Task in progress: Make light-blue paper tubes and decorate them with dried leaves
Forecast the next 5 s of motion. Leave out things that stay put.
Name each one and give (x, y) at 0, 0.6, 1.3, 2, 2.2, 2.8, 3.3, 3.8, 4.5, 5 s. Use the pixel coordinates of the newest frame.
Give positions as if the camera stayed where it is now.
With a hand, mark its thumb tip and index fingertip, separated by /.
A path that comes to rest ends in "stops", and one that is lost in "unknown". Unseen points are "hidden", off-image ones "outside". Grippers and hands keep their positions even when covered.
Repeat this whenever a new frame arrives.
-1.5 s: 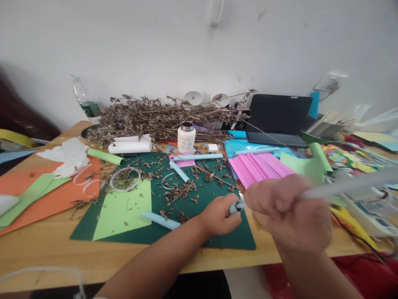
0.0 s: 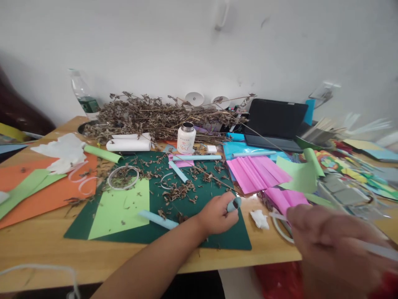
light-blue paper tube: (232, 206) (195, 210) (157, 185) (165, 184) (167, 184) (165, 185) (166, 185) (156, 190) (169, 187) (153, 180)
thin translucent plastic rod: hidden (213, 189) (218, 190) (218, 190) (218, 190) (218, 190) (218, 190) (218, 190) (210, 183) (190, 180)
left hand: (234, 211)/(233, 211) (211, 229)/(213, 207) (165, 183)/(166, 180) (166, 182)/(168, 179) (169, 184)/(171, 181) (173, 188)/(166, 189) (173, 188)/(168, 187) (168, 191)/(161, 193) (177, 194)/(169, 184) (167, 185)/(166, 180)

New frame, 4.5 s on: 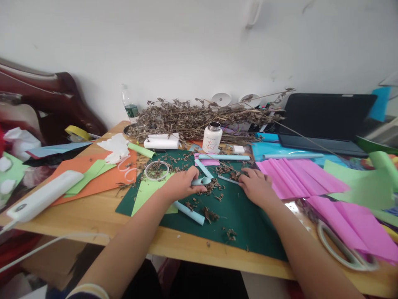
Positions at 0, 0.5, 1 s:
light-blue paper tube: (197, 182) (182, 174) (184, 176)
thin translucent plastic rod: (238, 183) (217, 176) (214, 178)
left hand: (204, 188)/(197, 179) (194, 180)/(193, 175) (197, 182)/(195, 178)
right hand: (242, 180)/(241, 180) (224, 179)/(221, 178) (224, 180)/(222, 180)

